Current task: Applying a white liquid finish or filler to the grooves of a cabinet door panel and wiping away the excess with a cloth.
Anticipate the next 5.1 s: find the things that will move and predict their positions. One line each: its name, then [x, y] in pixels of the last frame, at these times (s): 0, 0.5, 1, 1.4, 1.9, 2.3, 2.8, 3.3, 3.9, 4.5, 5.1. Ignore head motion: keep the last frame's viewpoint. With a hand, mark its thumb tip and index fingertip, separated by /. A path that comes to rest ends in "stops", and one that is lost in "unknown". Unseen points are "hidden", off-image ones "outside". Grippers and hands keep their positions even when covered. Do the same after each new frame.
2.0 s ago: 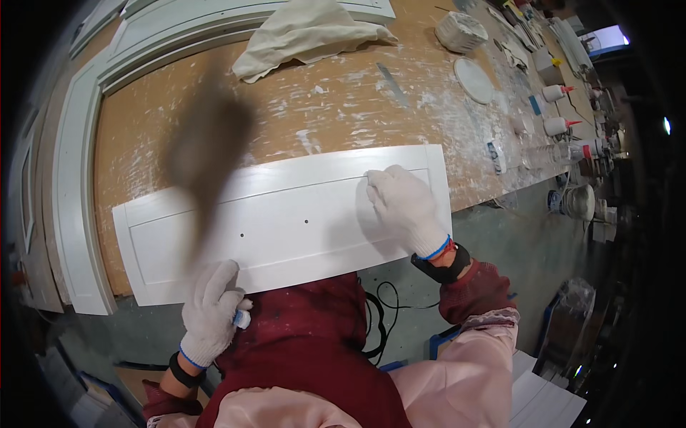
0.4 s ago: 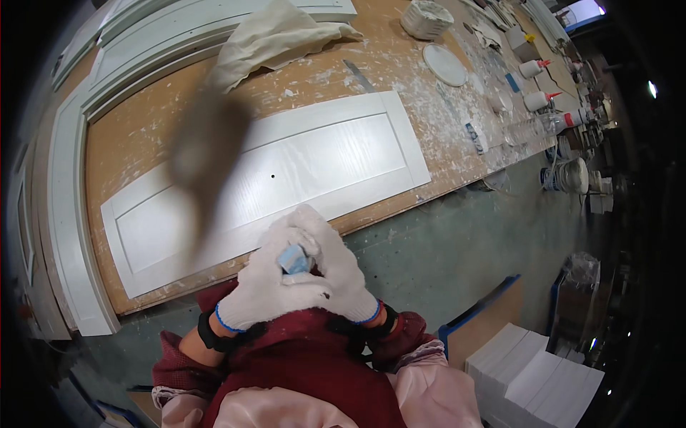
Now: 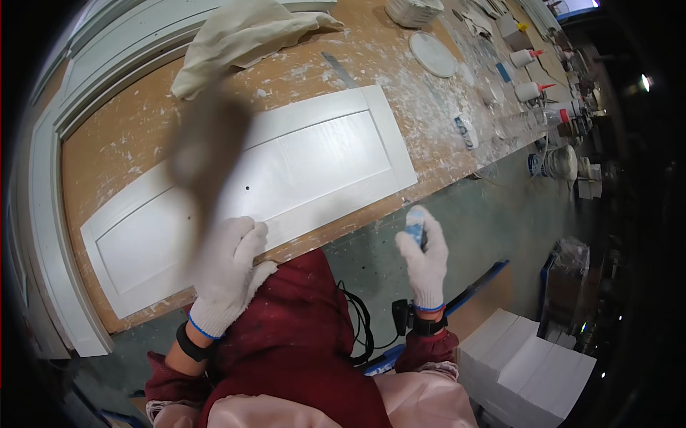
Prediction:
white cabinet door panel: [219, 201] [218, 204] [219, 203] [213, 226] [213, 231] stops
small blue scraper: [415, 227] [432, 196] [439, 191] [442, 157] [394, 103] [392, 102] [386, 103] [399, 102] [388, 143] stops
left hand: [271, 271]/[263, 231] [265, 264]/[253, 226] [267, 264]/[250, 225] [263, 289]/[244, 250] [258, 291]/[246, 249] [266, 292]/[245, 254] [258, 290]/[247, 248] [266, 292]/[246, 254] [266, 293]/[253, 253] stops
right hand: [401, 234]/[412, 211] [425, 201]/[436, 181] [430, 195]/[439, 177] [433, 161]/[439, 142] [389, 109]/[387, 95] [387, 109]/[385, 93] [382, 109]/[379, 95] [391, 108]/[393, 93] [380, 148]/[387, 142] stops

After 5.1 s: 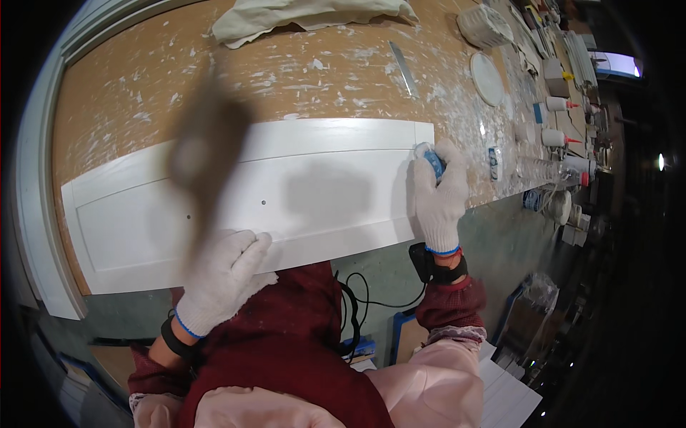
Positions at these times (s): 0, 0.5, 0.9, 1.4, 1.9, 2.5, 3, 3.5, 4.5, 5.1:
small blue scraper: [432, 158] [430, 151] [432, 153] [441, 151] [436, 127] [436, 155] [433, 156] [434, 156] [434, 169] [437, 153]
right hand: [421, 157]/[429, 153] [419, 149]/[429, 147] [422, 152]/[430, 150] [428, 149]/[437, 141] [425, 130]/[432, 113] [425, 155]/[432, 141] [423, 157]/[429, 143] [423, 155]/[431, 141] [422, 171]/[428, 156] [426, 157]/[429, 141]

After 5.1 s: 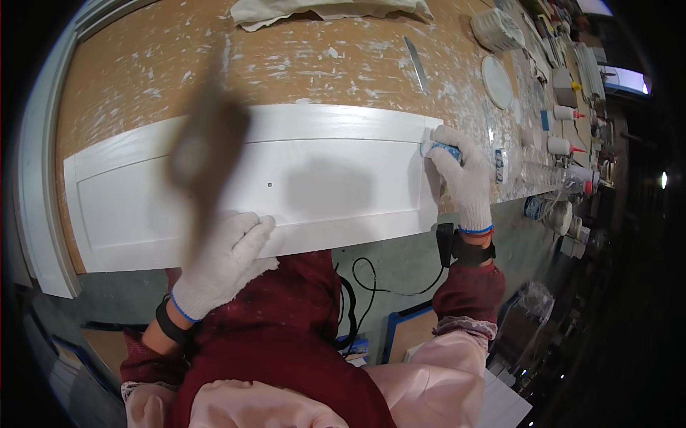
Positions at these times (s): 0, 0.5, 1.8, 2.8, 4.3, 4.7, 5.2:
white cabinet door panel: [232, 190] [231, 191] [228, 189] [229, 189] [252, 174] stops
small blue scraper: [444, 150] [442, 150] [436, 180] [434, 199] [446, 208] [441, 204] [441, 204]
left hand: [264, 267]/[268, 224] [265, 267]/[267, 224] [265, 266]/[266, 222] [268, 264]/[263, 220] [203, 261]/[188, 220] [189, 265]/[163, 221] [192, 264]/[163, 220]
right hand: [433, 153]/[436, 138] [435, 152]/[433, 138] [429, 181]/[427, 171] [426, 200]/[426, 187] [431, 209]/[447, 192] [426, 203]/[440, 189] [425, 202]/[439, 189]

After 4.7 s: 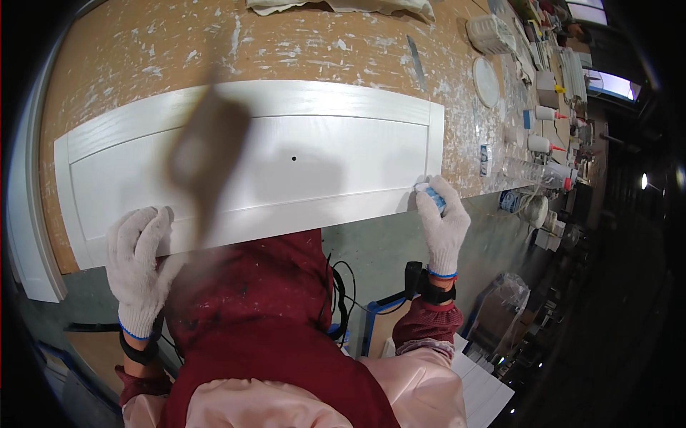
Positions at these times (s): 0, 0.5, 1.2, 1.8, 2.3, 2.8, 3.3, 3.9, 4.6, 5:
white cabinet door panel: [253, 162] [255, 161] [256, 161] [257, 160] [260, 160] [258, 160] [260, 160] [266, 158] stops
small blue scraper: [432, 196] [432, 196] [380, 200] [382, 200] [431, 196] [355, 205] [236, 223] [376, 184] [361, 185] [340, 187]
left hand: [185, 257]/[157, 210] [188, 257]/[158, 209] [190, 256]/[162, 210] [189, 254]/[165, 209] [187, 252]/[165, 210] [185, 252]/[165, 211] [186, 251]/[166, 214] [112, 250]/[85, 230] unknown
right hand: [419, 195]/[431, 181] [417, 193]/[430, 182] [365, 201]/[381, 181] [365, 198]/[377, 184] [418, 189]/[432, 183] [337, 204]/[358, 183] [223, 230]/[226, 208] [366, 192]/[355, 170] [356, 195]/[339, 181] [338, 196]/[314, 181]

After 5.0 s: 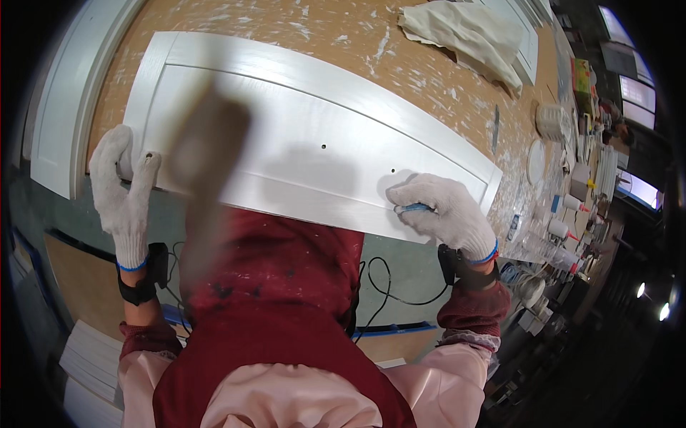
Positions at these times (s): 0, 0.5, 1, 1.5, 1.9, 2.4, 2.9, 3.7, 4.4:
white cabinet door panel: [359, 158] [361, 160] [352, 160] [288, 142] [240, 143] [217, 150] [228, 150] [218, 157] [206, 160]
small blue scraper: [413, 208] [381, 196] [342, 183] [283, 161] [219, 142] [165, 128] [181, 125] [171, 138] [162, 159]
left hand: [144, 157]/[120, 132] [137, 148]/[120, 127] [131, 145]/[124, 126] [130, 145]/[125, 127] [135, 144]/[128, 120] [139, 141]/[133, 117] [145, 142]/[134, 119] [149, 142]/[135, 124] [138, 146]/[131, 128]
right hand: [407, 215]/[394, 195] [379, 207]/[362, 189] [337, 197]/[319, 177] [273, 174]/[264, 160] [211, 158]/[206, 143] [157, 149]/[156, 133] [169, 154]/[174, 105] [153, 163]/[172, 115] [149, 181]/[162, 130]

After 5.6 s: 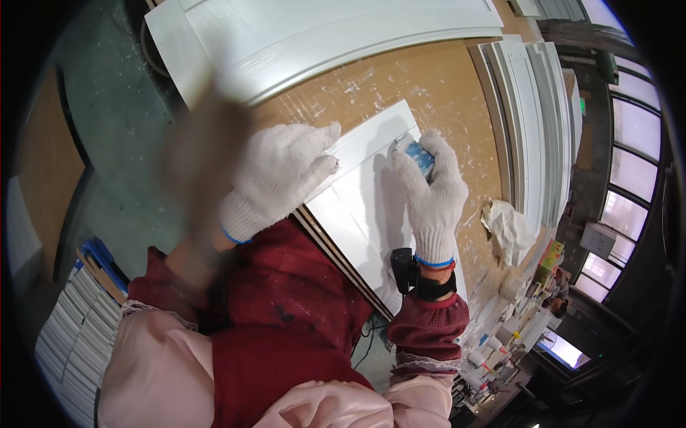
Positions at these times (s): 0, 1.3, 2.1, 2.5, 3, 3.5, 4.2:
small blue scraper: [417, 156] [410, 152] [419, 162] [448, 143] [448, 143] [437, 136] [439, 139]
right hand: [398, 157]/[422, 139] [394, 148]/[421, 133] [401, 164]/[422, 143] [427, 136]/[446, 134] [431, 139]/[444, 131] [428, 144]/[431, 116] [431, 143]/[432, 117]

